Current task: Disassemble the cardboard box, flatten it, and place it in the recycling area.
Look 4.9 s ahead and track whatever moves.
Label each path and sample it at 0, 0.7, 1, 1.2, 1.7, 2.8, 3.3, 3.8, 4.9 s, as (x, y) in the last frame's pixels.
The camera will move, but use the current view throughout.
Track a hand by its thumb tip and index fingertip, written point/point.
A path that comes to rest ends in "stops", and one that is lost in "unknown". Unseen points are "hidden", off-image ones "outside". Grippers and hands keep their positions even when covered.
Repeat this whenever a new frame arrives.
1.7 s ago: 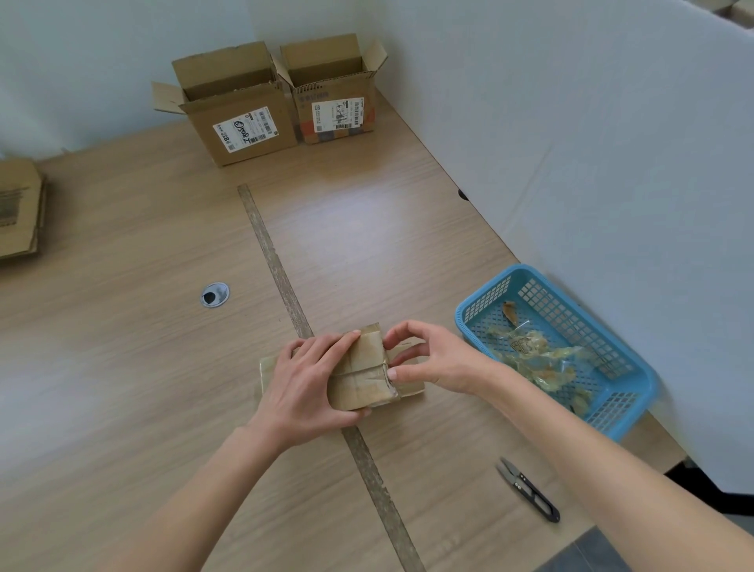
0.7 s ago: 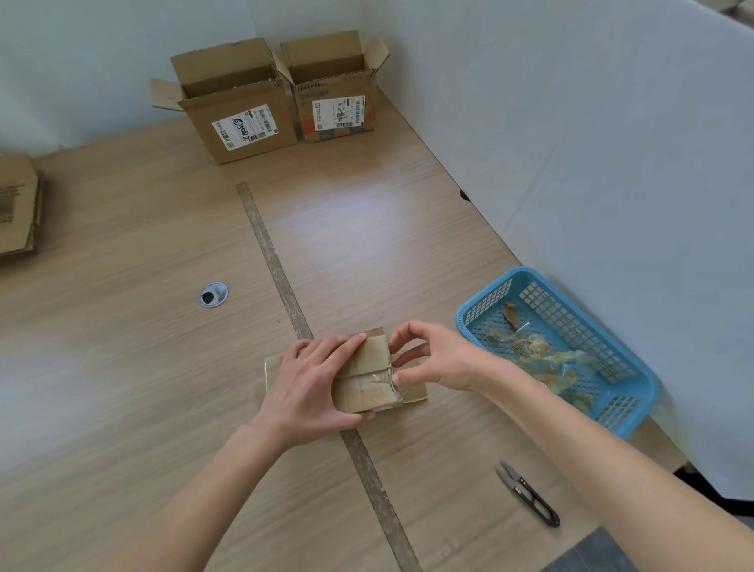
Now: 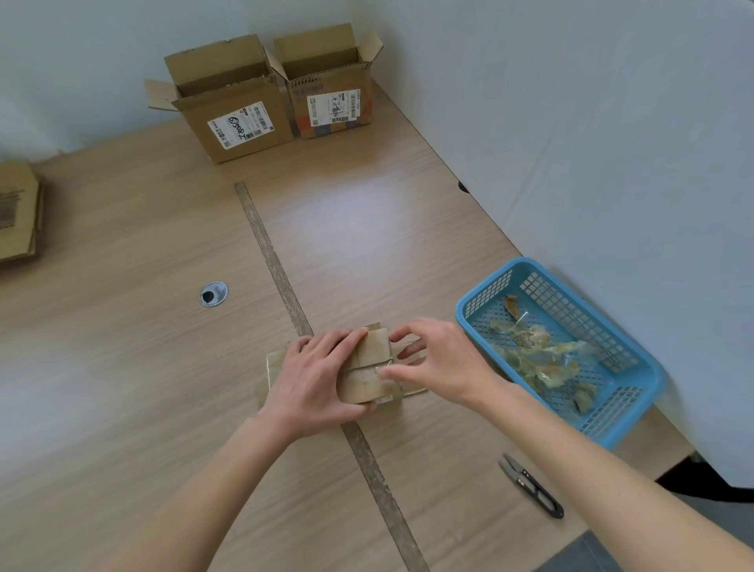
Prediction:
small cardboard box: (344, 373) (341, 372) (343, 372) (342, 372) (337, 369) (337, 372) (336, 373) (330, 376) (322, 384)
left hand: (377, 405)/(363, 329) (379, 401)/(361, 325) (380, 404)/(362, 327) (381, 400)/(361, 326) (372, 396)/(354, 324) (371, 407)/(359, 330) (372, 402)/(354, 326) (372, 403)/(345, 314) (332, 367)/(318, 375)
right hand: (380, 374)/(391, 340) (384, 345)/(392, 348) (393, 329)/(395, 332) (378, 376)/(392, 352) (396, 357)/(389, 355) (387, 362)/(395, 369) (384, 350)/(381, 349) (368, 367)/(364, 333) (364, 355)/(358, 343)

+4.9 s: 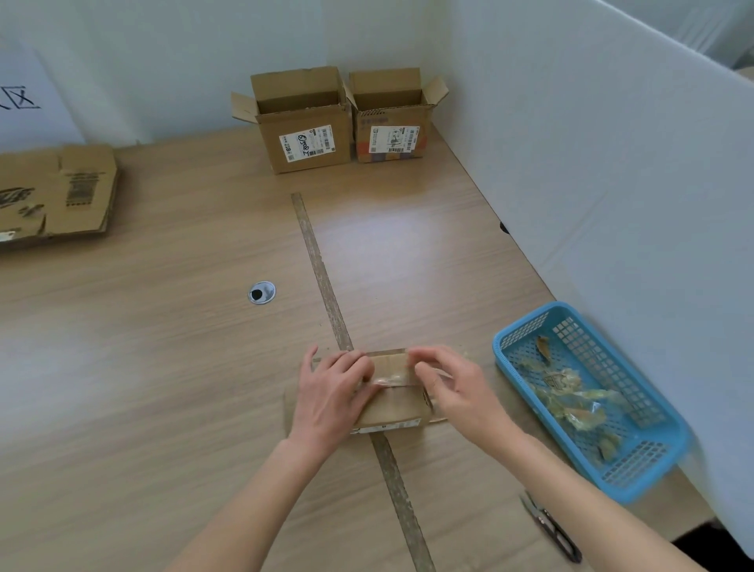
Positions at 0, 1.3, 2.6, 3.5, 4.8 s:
small cardboard box: (368, 393) (379, 402) (324, 452) (324, 450) (314, 451)
strip of clear tape: (398, 381) (398, 362) (337, 388) (337, 380) (348, 375)
left hand: (379, 378)/(363, 383) (387, 381)/(372, 371) (337, 394)/(327, 362) (335, 392)/(328, 364) (357, 421)/(325, 366)
right hand: (414, 371)/(408, 359) (404, 349)/(406, 358) (348, 376)/(341, 375) (343, 384)/(348, 383) (350, 369)/(345, 369)

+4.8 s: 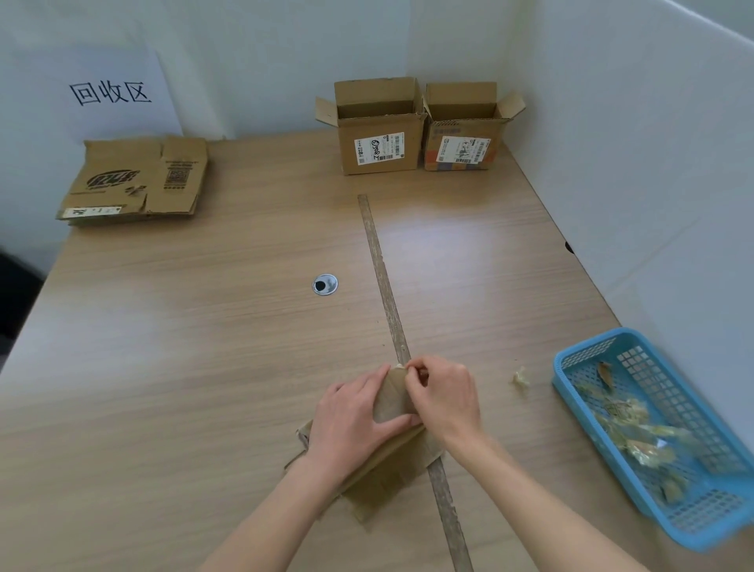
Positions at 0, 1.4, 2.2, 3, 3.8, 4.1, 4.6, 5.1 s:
small cardboard box: (372, 439) (367, 436) (374, 437) (375, 430) (352, 404) (373, 405) (399, 405) (402, 405)
strip of clear tape: (409, 372) (425, 387) (423, 392) (437, 404) (453, 403) (501, 393) hidden hidden
left hand: (418, 417)/(386, 360) (416, 413)/(391, 360) (415, 413)/(391, 362) (413, 387)/(411, 349) (394, 416)/(393, 350) (421, 418)/(418, 353) (450, 412)/(440, 349) (448, 414)/(442, 349)
right hand: (411, 366)/(406, 366) (431, 372)/(423, 376) (425, 400)/(419, 389) (438, 402)/(440, 406) (479, 397)/(451, 390) (473, 387)/(485, 394) (629, 384)/(618, 379) (581, 388)/(599, 361)

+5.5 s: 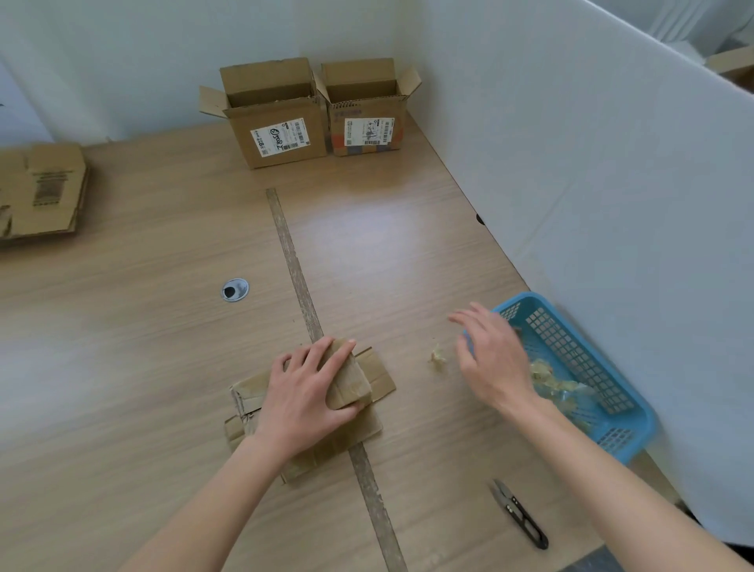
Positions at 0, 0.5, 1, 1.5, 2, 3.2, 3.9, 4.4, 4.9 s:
small cardboard box: (309, 405) (284, 409) (288, 388) (278, 325) (291, 401) (290, 402) (212, 421) hidden hidden
left hand: (364, 405)/(348, 339) (267, 384)/(249, 360) (259, 404)/(219, 351) (192, 387)/(209, 329) (265, 415)/(256, 386) (272, 400)/(246, 368) (195, 441)/(128, 387) unknown
right hand: (460, 333)/(449, 314) (304, 424)/(306, 378) (286, 384)/(319, 358) (355, 335)/(326, 293) (347, 412)/(340, 350) (306, 387)/(315, 343) (239, 417)/(242, 346) unknown

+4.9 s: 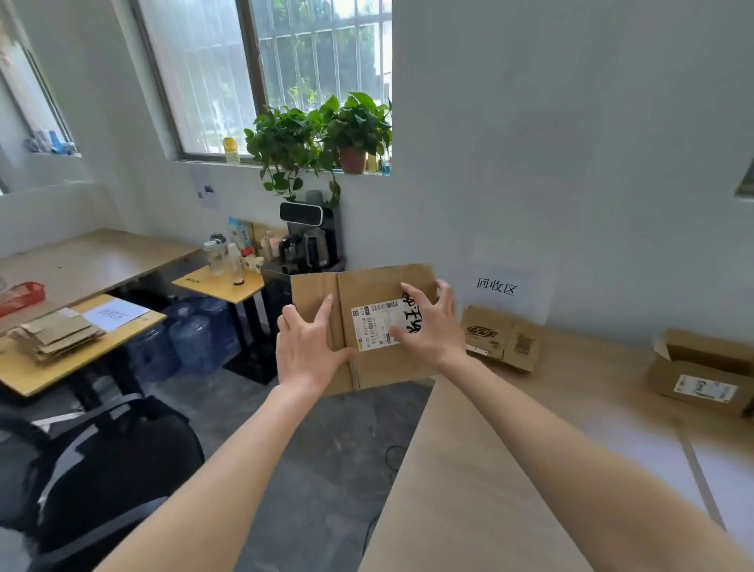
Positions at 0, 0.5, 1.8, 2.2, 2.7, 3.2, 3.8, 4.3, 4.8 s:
small cardboard box: (365, 328) (393, 290) (490, 328) (489, 336) (490, 333) (494, 328) stops
left hand: (355, 350)/(323, 294) (383, 302)/(365, 258) (488, 328)/(479, 311) (490, 335)/(492, 325) (493, 333)/(492, 324) (527, 318)/(528, 299) outside outside outside/(752, 348)
right hand: (391, 328)/(403, 285) (412, 292)/(427, 261) (501, 328)/(516, 320) (500, 334)/(507, 326) (501, 329)/(510, 324) (565, 335)/(583, 321) outside outside outside

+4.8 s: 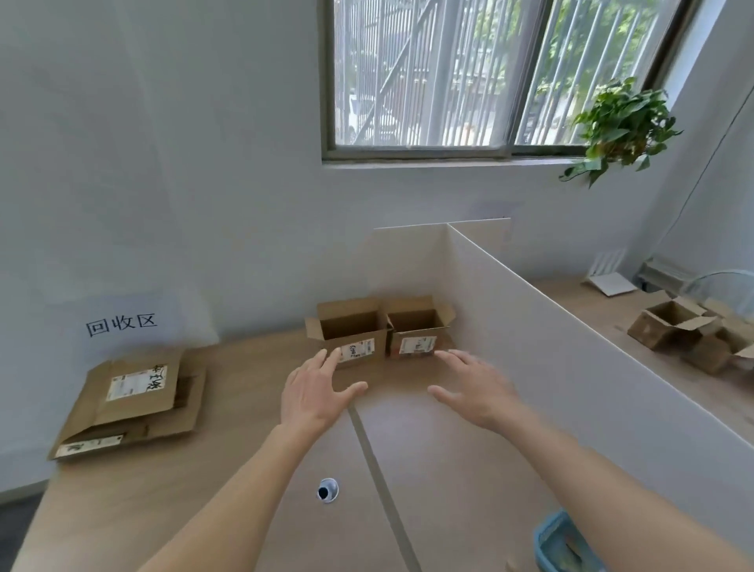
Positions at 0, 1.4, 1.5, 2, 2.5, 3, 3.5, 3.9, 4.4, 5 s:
larger cardboard box with white label: (350, 333) (351, 354) (351, 354) (346, 367) (386, 488) (396, 551) stops
left hand: (365, 379)/(335, 344) (347, 374)/(319, 353) (347, 375)/(315, 354) (321, 378)/(286, 358) (367, 496)/(331, 437) (421, 533)/(404, 492) (441, 527)/(414, 489) stops
right hand: (429, 383)/(436, 347) (371, 374)/(381, 348) (369, 382)/(380, 350) (381, 394)/(389, 349) (415, 456)/(432, 426) (431, 502)/(430, 489) (458, 557)/(453, 531) (464, 550)/(465, 554) stops

